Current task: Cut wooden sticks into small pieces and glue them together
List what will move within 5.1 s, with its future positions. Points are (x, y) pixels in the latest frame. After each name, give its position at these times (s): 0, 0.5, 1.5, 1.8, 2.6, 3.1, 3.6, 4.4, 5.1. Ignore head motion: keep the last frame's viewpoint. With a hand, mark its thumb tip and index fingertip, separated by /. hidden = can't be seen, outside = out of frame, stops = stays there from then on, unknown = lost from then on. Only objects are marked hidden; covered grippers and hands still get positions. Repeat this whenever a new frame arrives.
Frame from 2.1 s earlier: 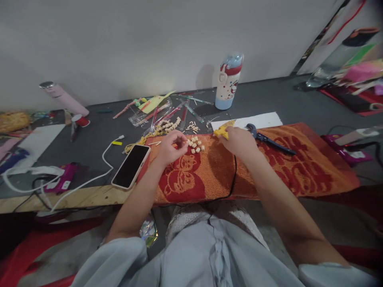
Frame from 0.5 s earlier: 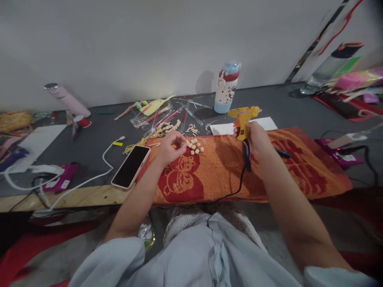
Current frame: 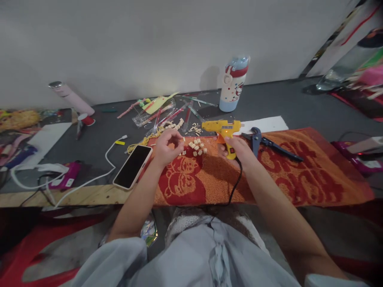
yellow hot glue gun: (225, 132) (218, 137) (216, 139) (217, 138) (229, 132) (221, 150) (234, 156) stops
small wooden stick piece: (184, 139) (182, 138) (182, 139) (183, 139) (180, 138) (184, 139) (177, 134) (179, 137) (188, 143)
left hand: (183, 142)/(181, 140) (181, 140)/(178, 139) (181, 142)/(178, 140) (182, 142)/(180, 140) (180, 141)/(178, 139) (182, 143)/(181, 140) (176, 138)/(174, 136) (177, 141)/(175, 138) (185, 146)/(185, 144)
right hand: (223, 137)/(218, 141) (219, 147)/(216, 155) (218, 150)/(215, 159) (218, 149)/(215, 158) (223, 142)/(227, 148) (227, 157)/(229, 145) (187, 156)/(189, 154) (186, 149)/(188, 150) (190, 143)/(191, 147)

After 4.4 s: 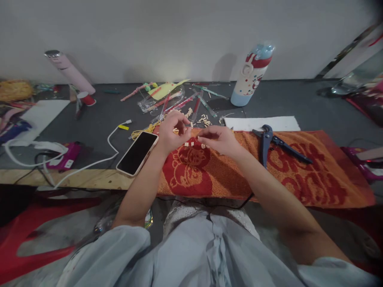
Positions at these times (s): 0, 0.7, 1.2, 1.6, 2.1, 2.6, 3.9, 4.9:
small wooden stick piece: (191, 125) (200, 133) (201, 134) (202, 133) (203, 135) (204, 135) (209, 138) (207, 140)
small wooden stick piece: (199, 137) (204, 131) (205, 132) (204, 133) (205, 135) (205, 136) (211, 138) (208, 140)
left hand: (188, 129)/(188, 126) (196, 136)/(198, 133) (198, 137)/(199, 135) (199, 135)/(200, 133) (200, 137)/(200, 135) (200, 138)/(202, 135) (204, 140)/(206, 135) (210, 139)/(204, 142)
right hand: (197, 139)/(198, 140) (205, 132)/(203, 137) (205, 134)/(204, 139) (205, 134)/(203, 139) (206, 135)/(205, 138) (204, 136)/(205, 138) (211, 138)/(207, 139) (209, 142)/(208, 142)

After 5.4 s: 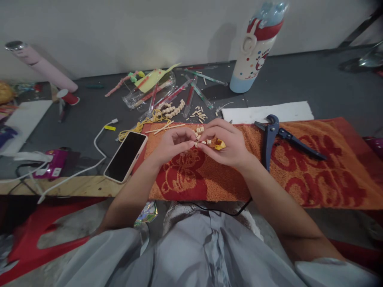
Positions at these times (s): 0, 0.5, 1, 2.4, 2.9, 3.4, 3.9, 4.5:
small wooden stick piece: (196, 143) (197, 138) stops
small wooden stick piece: (197, 143) (199, 138) stops
left hand: (198, 145)/(194, 143) (197, 141)/(195, 138) (197, 140)/(196, 136) (199, 137)/(195, 136) (199, 137)/(195, 136) (198, 136)/(196, 134) (198, 137)/(196, 136) (199, 138)/(196, 138)
right hand: (199, 144)/(200, 144) (200, 141)/(199, 136) (200, 140)/(198, 135) (197, 136)/(199, 136) (197, 136)/(199, 136) (198, 136)/(197, 133) (197, 137)/(197, 135) (197, 137)/(197, 137)

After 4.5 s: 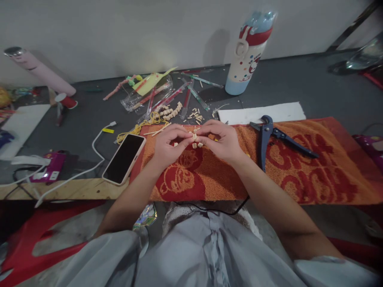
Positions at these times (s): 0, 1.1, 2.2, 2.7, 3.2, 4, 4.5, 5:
yellow hot glue gun: (216, 140) (216, 140) (216, 140) (223, 145) (260, 128) (228, 122) (221, 124) (222, 124)
small wooden stick piece: (194, 137) (193, 134) (184, 128) (184, 126) (184, 126) (177, 121) (180, 124) (180, 124)
left hand: (195, 139)/(192, 138) (194, 136)/(192, 134) (186, 131)/(182, 127) (184, 128)/(180, 126) (184, 128)/(181, 126) (180, 123)/(174, 122) (181, 127)/(177, 123) (181, 128)/(178, 124)
right hand: (194, 137)/(194, 138) (194, 134)/(192, 131) (221, 129)/(222, 133) (224, 152)/(229, 146) (253, 128)/(249, 133) (219, 128)/(220, 141) (218, 137)/(216, 148) (219, 137)/(219, 150)

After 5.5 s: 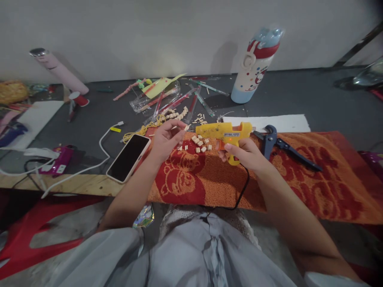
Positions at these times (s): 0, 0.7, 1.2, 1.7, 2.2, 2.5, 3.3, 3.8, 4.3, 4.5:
yellow hot glue gun: (228, 134) (230, 133) (237, 128) (231, 134) (240, 144) stops
small wooden stick piece: (187, 128) (187, 128) (186, 126) (182, 122) (178, 118) (177, 118) (185, 126) (194, 135) (196, 137) (197, 138)
small wooden stick piece: (186, 147) (186, 147) (186, 147) (186, 147) (186, 147) (185, 149) (193, 147) (199, 138) stops
left hand: (186, 132)/(184, 128) (186, 132)/(185, 128) (186, 130)/(183, 126) (182, 125)/(179, 122) (178, 122)/(176, 120) (177, 122)/(176, 120) (186, 129)/(183, 126) (196, 138)/(192, 135) (198, 139)/(195, 137) (198, 140)/(195, 138)
right hand: (223, 145)/(218, 152) (224, 144)/(220, 152) (227, 141)/(227, 150) (236, 141)/(240, 134) (200, 148)/(202, 144) (186, 150)/(188, 147) (196, 146)/(197, 146) (202, 139)/(203, 138) (202, 139)/(198, 141) (201, 139)/(198, 141)

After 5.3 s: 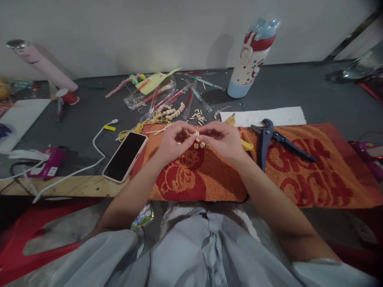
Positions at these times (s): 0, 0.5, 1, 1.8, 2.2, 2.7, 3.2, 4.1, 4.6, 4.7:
right hand: (199, 137)/(197, 133) (197, 137)/(197, 134) (198, 137)/(197, 133) (199, 137)/(198, 134) (198, 137)/(199, 133) (199, 137)/(199, 136) (200, 139)/(198, 137) (199, 141)/(195, 141) stops

